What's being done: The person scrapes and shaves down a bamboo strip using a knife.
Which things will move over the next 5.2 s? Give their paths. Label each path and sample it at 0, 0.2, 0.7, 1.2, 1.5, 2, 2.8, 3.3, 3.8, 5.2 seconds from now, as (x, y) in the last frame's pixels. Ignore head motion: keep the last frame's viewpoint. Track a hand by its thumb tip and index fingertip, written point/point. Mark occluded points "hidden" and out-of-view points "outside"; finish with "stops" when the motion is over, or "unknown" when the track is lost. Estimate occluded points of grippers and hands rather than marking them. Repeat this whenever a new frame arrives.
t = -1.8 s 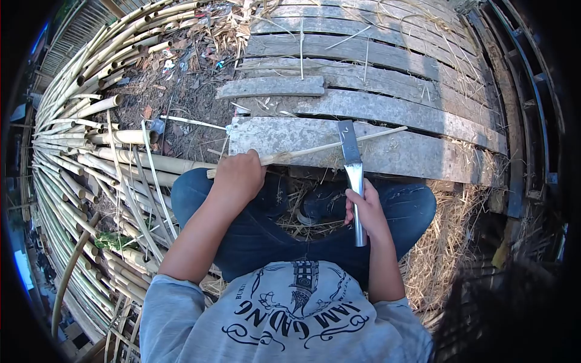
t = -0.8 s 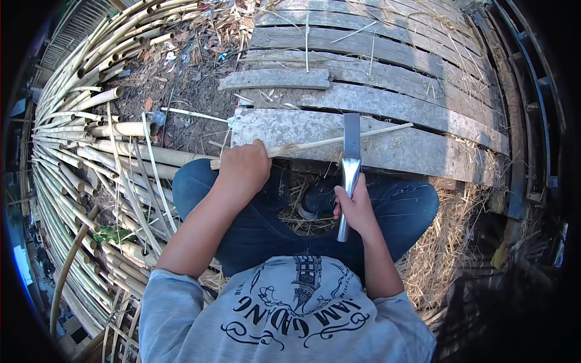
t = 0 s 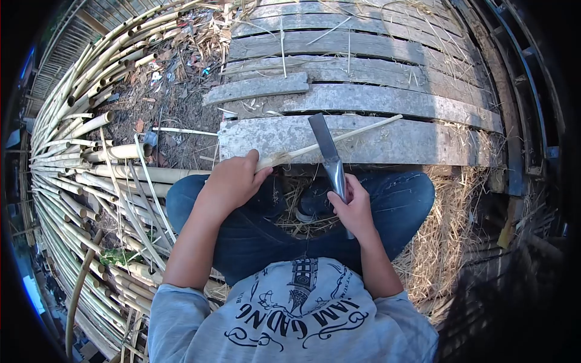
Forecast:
thin bamboo strip: (310, 148) (314, 149) (316, 135) (317, 137) (328, 155) (326, 174) (329, 182) (329, 177) (326, 186) (315, 177)
flat-bladed knife with metal handle: (334, 169) (342, 167) (319, 173) (322, 173) (317, 181) (319, 212) (319, 206) (329, 212) (349, 192) (330, 198)
left hand: (269, 170)/(249, 168) (272, 174)/(253, 168) (256, 176)/(238, 165) (249, 174)/(242, 167) (258, 206)/(249, 202) (272, 243)/(265, 243) (276, 246)/(270, 247) (279, 243)/(272, 244) (279, 251)/(274, 252) (272, 246)/(266, 246)
right hand: (328, 194)/(337, 179) (334, 192)/(343, 176) (324, 200)/(331, 180) (326, 200)/(334, 181) (322, 202)/(329, 191) (336, 219)/(341, 213) (332, 221)/(338, 209) (346, 218)/(352, 212) (360, 206)/(367, 202) (346, 206)/(351, 202)

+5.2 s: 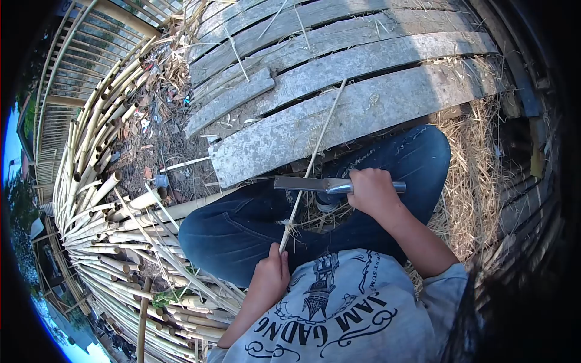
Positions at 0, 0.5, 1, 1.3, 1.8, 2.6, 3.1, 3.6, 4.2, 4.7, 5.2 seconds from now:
thin bamboo strip: (310, 171) (311, 172) (308, 172) (311, 169) (308, 170) (296, 182) (288, 187) (288, 190) (289, 188) (285, 188) (291, 191)
flat-bladed knife with metal handle: (334, 186) (322, 202) (337, 172) (325, 184) (337, 164) (355, 139) (357, 132) (351, 138) (339, 161) (339, 160) (305, 202)
left hand: (287, 254)/(282, 256) (287, 254)/(282, 256) (284, 254)/(279, 255) (286, 253)/(281, 254) (285, 252)/(280, 254) (262, 267)/(253, 272) (246, 273)/(237, 281) (245, 276)/(236, 273) stops
right hand: (354, 190)/(357, 183) (346, 207)/(348, 198) (357, 177)/(360, 171) (349, 188)/(353, 181) (352, 178)/(359, 172) (355, 143)/(359, 161) (356, 135)/(357, 150) (353, 141)/(359, 157) (340, 168)/(344, 182) (336, 172)/(343, 174) (320, 216)/(320, 200)

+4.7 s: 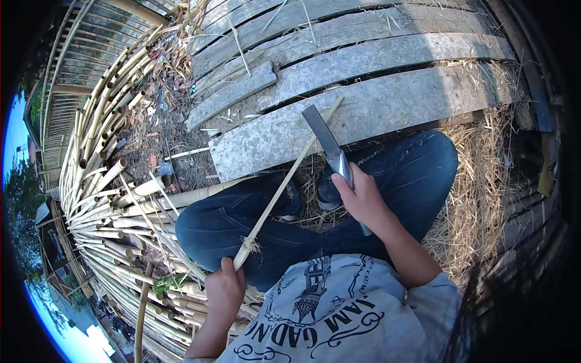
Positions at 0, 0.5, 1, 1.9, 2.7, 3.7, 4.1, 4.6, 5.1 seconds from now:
flat-bladed knife with metal handle: (338, 163) (300, 205) (296, 218) (291, 211) (356, 144) (333, 172) (299, 208) (308, 191) (327, 168)
right hand: (334, 177)/(341, 179) (314, 220)/(316, 204) (313, 228)/(318, 221) (307, 224)/(314, 216) (364, 162)/(373, 159) (352, 179)/(358, 173) (318, 219)/(326, 209) (326, 199)/(334, 192) (341, 180)/(349, 174)

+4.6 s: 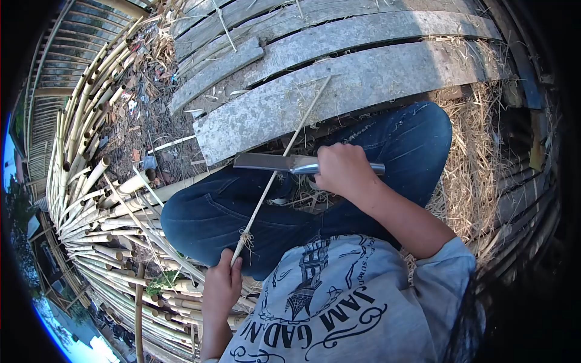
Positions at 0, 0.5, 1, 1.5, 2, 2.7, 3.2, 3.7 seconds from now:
flat-bladed knife with metal handle: (302, 165) (320, 140) (333, 126) (306, 150) (345, 116) (352, 104) (341, 128) (324, 142)
right hand: (322, 173)/(330, 165) (336, 151)/(344, 145) (350, 140)/(356, 136) (327, 161)/(333, 155) (360, 129)/(367, 127) (367, 119)/(374, 117) (360, 142)/(367, 134) (333, 159)/(341, 156)

